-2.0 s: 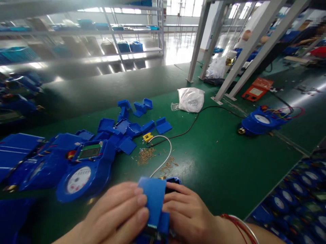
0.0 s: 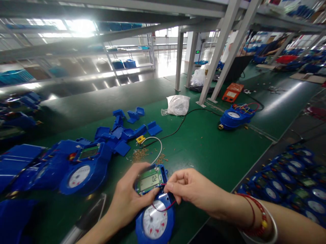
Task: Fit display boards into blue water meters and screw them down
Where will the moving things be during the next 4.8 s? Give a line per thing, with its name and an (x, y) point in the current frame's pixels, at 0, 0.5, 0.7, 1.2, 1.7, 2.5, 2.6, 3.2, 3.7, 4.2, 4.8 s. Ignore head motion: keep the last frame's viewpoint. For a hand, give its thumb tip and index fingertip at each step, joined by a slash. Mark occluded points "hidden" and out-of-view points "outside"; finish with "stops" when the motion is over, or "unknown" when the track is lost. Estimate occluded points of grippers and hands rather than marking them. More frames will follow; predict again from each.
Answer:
blue water meter with white dial: (154, 209) (154, 209) (154, 209) (154, 209) (154, 209) (151, 209) (152, 210) (153, 207) (153, 206) (154, 205) (155, 201)
green LCD display board in blue tray: (150, 180) (148, 181) (148, 181) (146, 181) (143, 182) (137, 183) (138, 183) (138, 185) (138, 186) (139, 186) (143, 187)
left hand: (154, 185)/(151, 167) (153, 186)/(149, 168) (153, 185)/(149, 168) (151, 185)/(146, 168) (149, 186)/(143, 169) (145, 182)/(135, 168) (145, 183)/(136, 169) (145, 185)/(136, 171) (144, 187)/(136, 172) (146, 186)/(138, 172) (150, 187)/(140, 173)
right hand: (164, 188)/(168, 193) (162, 179)/(166, 181) (164, 180)/(170, 181) (161, 177)/(164, 176) (161, 175)/(157, 178) (140, 226)/(148, 174) (137, 227)/(150, 173) (150, 188)/(149, 181) (154, 179)/(148, 180) (153, 172)/(148, 174) (156, 181)/(149, 174)

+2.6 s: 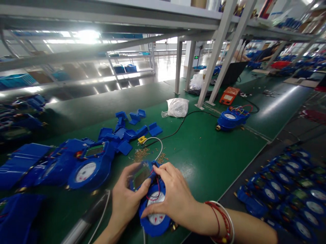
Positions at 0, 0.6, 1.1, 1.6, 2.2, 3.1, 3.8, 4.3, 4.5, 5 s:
blue water meter with white dial: (154, 200) (156, 198) (156, 197) (156, 196) (157, 192) (157, 187) (158, 186) (160, 184) (160, 186) (161, 194)
green LCD display board in blue tray: (141, 177) (141, 178) (141, 179) (142, 179) (146, 180) (149, 179) (152, 175) (154, 175) (156, 175) (159, 178)
left hand: (148, 177)/(139, 165) (148, 179)/(139, 166) (147, 180)/(139, 167) (148, 180)/(141, 167) (152, 181)/(143, 168) (153, 181)/(146, 167) (155, 180)/(148, 166) (158, 181)/(153, 161) (161, 184)/(155, 164) (147, 181)/(151, 167)
right hand: (141, 214)/(152, 167) (153, 181)/(151, 175) (156, 173)/(150, 174) (155, 167)/(150, 169) (158, 173)/(152, 168) (165, 179)/(163, 157) (169, 181)/(164, 166) (171, 177)/(167, 160) (163, 184)/(157, 154) (168, 192)/(159, 164)

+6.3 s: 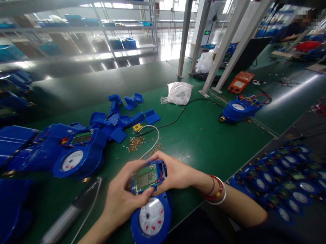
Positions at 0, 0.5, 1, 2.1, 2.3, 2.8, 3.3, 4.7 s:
blue water meter with white dial: (151, 202) (154, 201) (156, 200) (155, 200) (155, 199) (156, 198) (159, 196) (156, 191)
green LCD display board in blue tray: (146, 178) (150, 181) (153, 180) (152, 181) (152, 180) (152, 180) (155, 179) (155, 176)
left hand: (150, 183)/(146, 164) (153, 184)/(151, 165) (155, 187)/(154, 163) (154, 185)/(151, 166) (154, 185)/(151, 166) (154, 184)/(151, 166) (158, 185)/(156, 163) (147, 178)/(153, 162)
right hand: (153, 198)/(147, 165) (157, 178)/(147, 167) (155, 174)/(147, 167) (174, 200)/(169, 177) (171, 200)/(166, 176) (172, 199)/(167, 173) (170, 205)/(170, 171) (161, 195)/(163, 156)

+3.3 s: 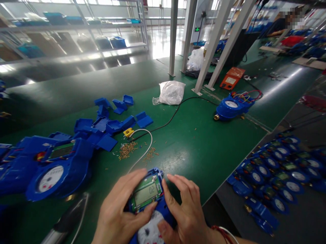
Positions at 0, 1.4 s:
blue water meter with white dial: (150, 214) (147, 208)
left hand: (150, 198)/(146, 174) (138, 192)/(144, 172)
right hand: (162, 224)/(162, 183) (153, 211)/(154, 166)

